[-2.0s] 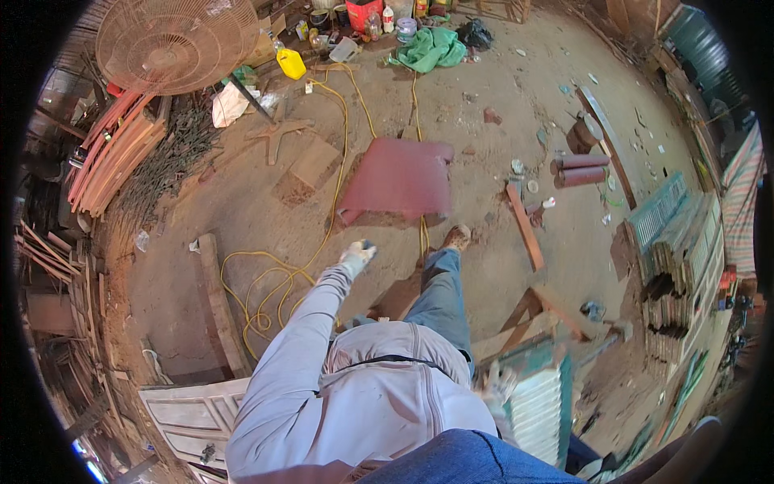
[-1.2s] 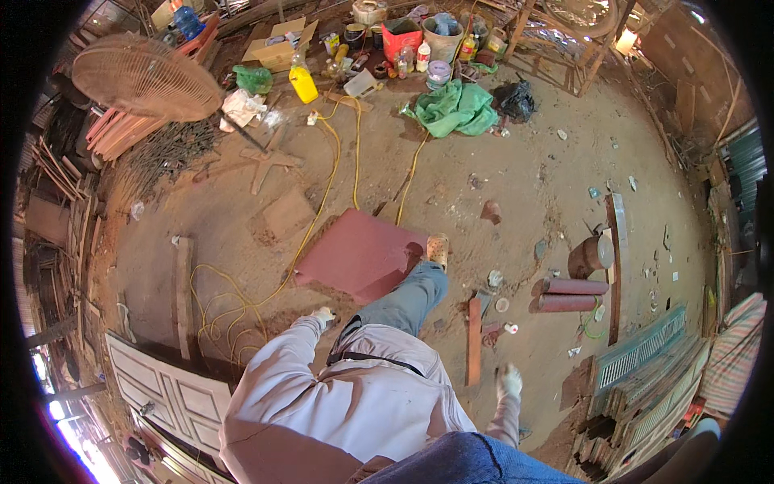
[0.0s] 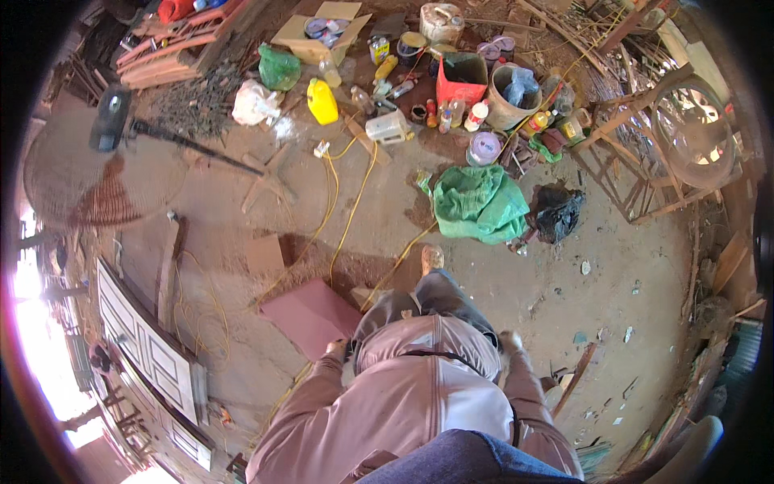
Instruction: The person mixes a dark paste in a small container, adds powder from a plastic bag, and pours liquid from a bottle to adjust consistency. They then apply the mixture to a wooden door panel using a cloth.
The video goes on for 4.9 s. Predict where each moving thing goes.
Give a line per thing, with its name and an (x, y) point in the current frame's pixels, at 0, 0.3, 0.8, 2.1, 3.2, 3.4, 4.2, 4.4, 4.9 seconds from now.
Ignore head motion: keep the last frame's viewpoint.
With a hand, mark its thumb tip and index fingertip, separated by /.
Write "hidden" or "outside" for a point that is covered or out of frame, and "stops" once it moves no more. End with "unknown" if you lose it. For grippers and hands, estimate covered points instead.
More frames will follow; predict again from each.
small crusted paste container: (418, 114) (418, 114) (418, 114) (410, 90) (297, 252) (305, 307) (208, 348) (193, 351) (207, 381)
left hand: (348, 336)/(348, 337) (370, 260)/(369, 258) (343, 230)/(339, 237) (419, 147)/(420, 155) (285, 275)/(280, 248) (301, 327)/(287, 302) (211, 364)/(201, 347) (194, 366)/(187, 350) (205, 389)/(197, 373)
right hand: (493, 333)/(497, 340) (501, 221)/(505, 224) (444, 175)/(448, 184) (424, 102)/(421, 101) (299, 227)/(291, 232) (307, 288)/(302, 295) (200, 338)/(200, 338) (190, 341)/(190, 340) (197, 368)/(198, 363)

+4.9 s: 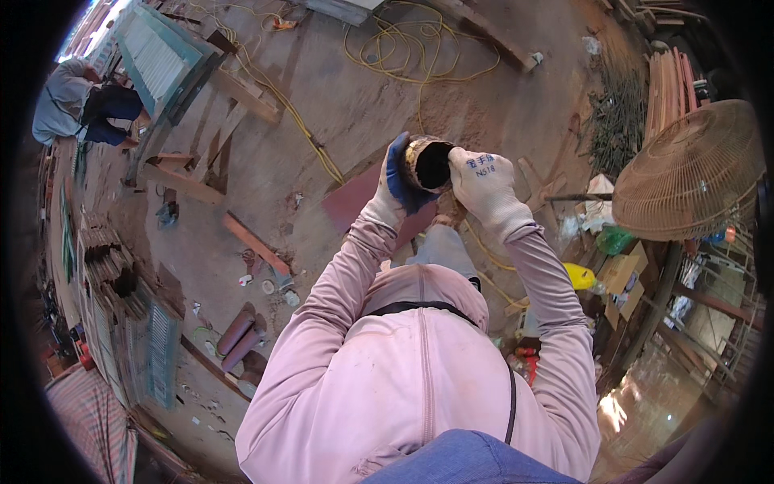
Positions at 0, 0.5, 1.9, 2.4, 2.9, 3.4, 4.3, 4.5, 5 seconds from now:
small crusted paste container: (427, 165) (367, 214) (350, 357) (348, 365) (346, 370) (352, 386) stops
small stirring stick: hidden (370, 233) hidden hidden hidden hidden hidden hidden (360, 402)
left hand: (404, 136)/(437, 140) (344, 185)/(371, 188) (353, 333)/(368, 351) (358, 345)/(367, 367) (365, 358)/(365, 375) (374, 382)/(367, 398) (373, 374)/(375, 393) (373, 373)/(371, 393) (364, 367)/(376, 378)
right hand: (456, 165)/(461, 166) (371, 233)/(368, 235) (359, 373)/(365, 369) (340, 376)/(341, 372) (337, 381)/(341, 377) (347, 398)/(353, 394) (352, 403)/(356, 406) (344, 394)/(349, 394) (350, 406)/(359, 407)

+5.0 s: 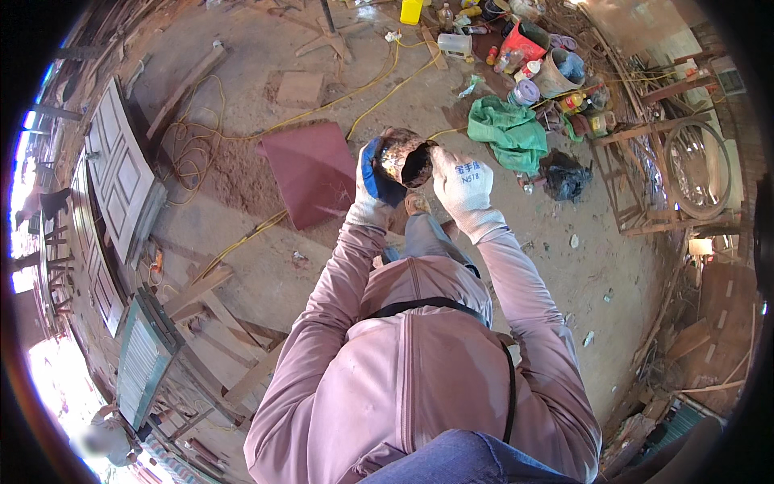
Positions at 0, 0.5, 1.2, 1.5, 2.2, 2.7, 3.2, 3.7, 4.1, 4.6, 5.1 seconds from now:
small crusted paste container: (404, 159) (400, 167) (406, 168) (408, 170) (411, 173) (436, 142) (462, 80) (445, 28) outside outside outside
small stirring stick: (427, 150) (426, 164) (415, 173) (422, 169) (437, 161) (447, 156) hidden hidden hidden outside outside
left hand: (376, 141)/(397, 132) (367, 153)/(389, 140) (373, 157)/(404, 145) (374, 157)/(406, 145) (383, 154)/(416, 150) (407, 122)/(434, 119) (443, 61)/(472, 67) (434, 18)/(447, 20) (435, 4)/outside outside outside
right hand: (437, 166)/(436, 154) (419, 175)/(419, 182) (428, 172)/(418, 167) (433, 176)/(432, 166) (440, 177)/(446, 179) (450, 154)/(447, 158) (482, 60)/(483, 59) (458, 31)/(455, 29) outside outside outside

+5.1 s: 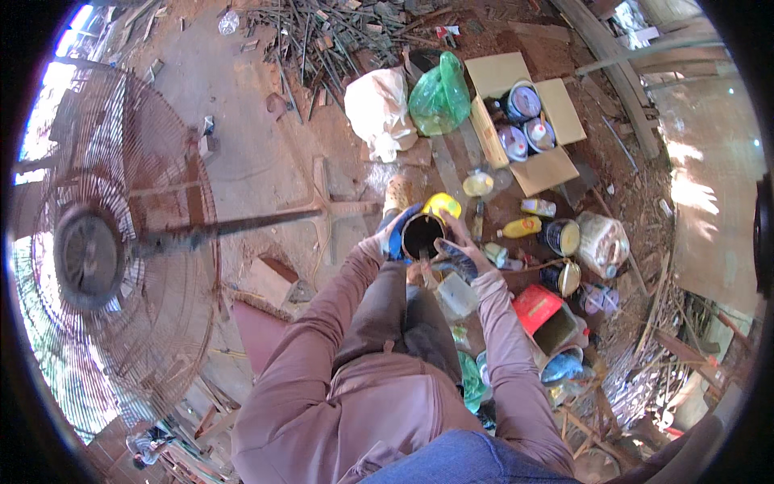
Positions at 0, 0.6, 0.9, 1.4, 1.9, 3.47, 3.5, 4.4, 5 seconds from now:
small crusted paste container: (423, 236) (413, 152) (386, 134) (406, 114) (433, 122) (393, 100) (387, 100) hidden hidden
small stirring stick: (426, 265) (411, 164) (389, 146) (402, 122) (429, 134) (386, 115) (381, 114) hidden hidden
whitish plastic powder bag: (380, 111) (380, 111) (380, 111) (376, 102) (376, 116) (386, 104) (384, 100) (379, 106) (376, 96)
left hand: (413, 234)/(420, 211) (394, 149)/(379, 132) (370, 131)/(364, 120) (374, 117)/(365, 114) (396, 144)/(392, 145) (384, 75)/(386, 71) (385, 73)/(386, 65) (364, 125)/(344, 128) (352, 111)/(355, 112)
right hand: (434, 247)/(443, 210) (415, 150)/(418, 139) (387, 127)/(385, 126) (408, 109)/(417, 103) (437, 120)/(437, 117) (395, 106)/(401, 92) (388, 105)/(392, 89) unknown

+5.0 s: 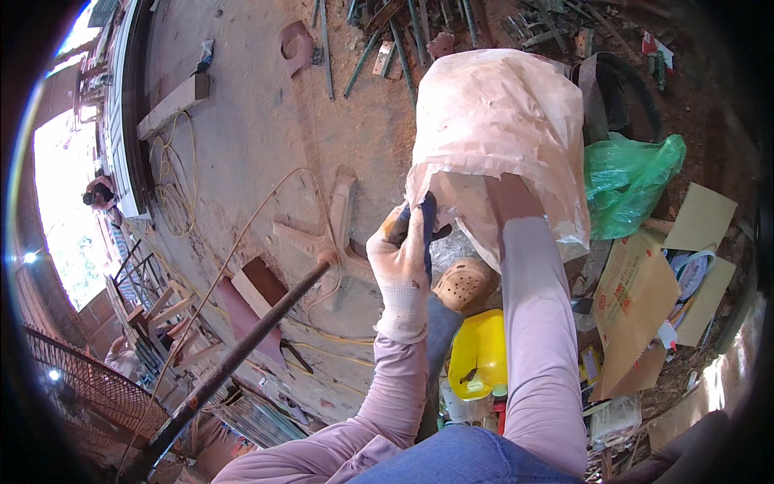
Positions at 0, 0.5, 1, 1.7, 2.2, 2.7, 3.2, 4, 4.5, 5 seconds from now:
whitish plastic powder bag: (499, 139) (507, 145) (509, 143) (505, 145) (506, 141) (504, 150) (510, 154) stops
left hand: (416, 210)/(427, 204) (428, 214)/(438, 205) (453, 219)/(457, 207) (429, 214)/(437, 208) (435, 219)/(437, 203) (422, 218)/(431, 206) (423, 232)/(434, 218) (456, 234)/(462, 227) (446, 233)/(453, 219) (469, 239)/(478, 225)

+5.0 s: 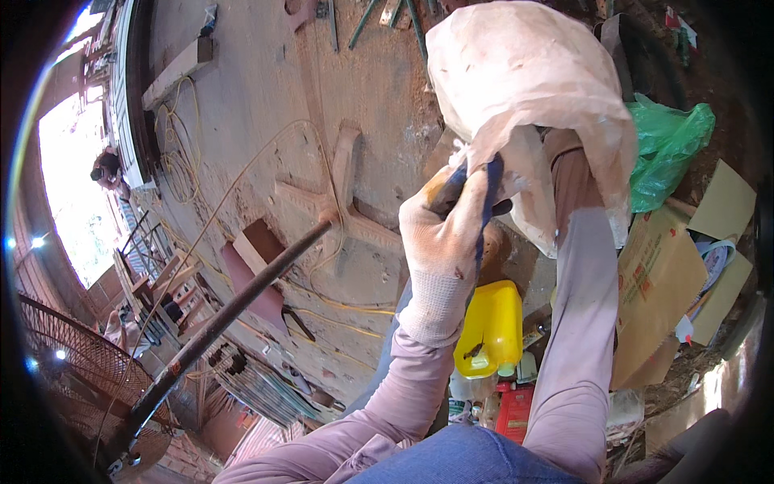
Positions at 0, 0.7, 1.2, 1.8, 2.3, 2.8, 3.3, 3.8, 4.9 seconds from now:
small crusted paste container: hidden hidden (535, 98) (481, 437) (383, 480) (269, 454) (214, 401) (163, 340) (114, 265)
left hand: (481, 176)/(492, 162) (472, 160)/(476, 142) (460, 184)/(463, 154) (461, 400)/(517, 417) (364, 483)/(393, 474) (273, 467)/(258, 437) (207, 392)/(202, 391) (161, 334)/(154, 328) (116, 266)/(112, 260)
right hand: (552, 71)/(547, 59) (553, 76)/(546, 65) (553, 88)/(542, 74) (485, 458)/(533, 436) outside (258, 471)/(255, 466) (205, 422)/(202, 418) (154, 347)/(151, 343) (106, 272)/(107, 272)

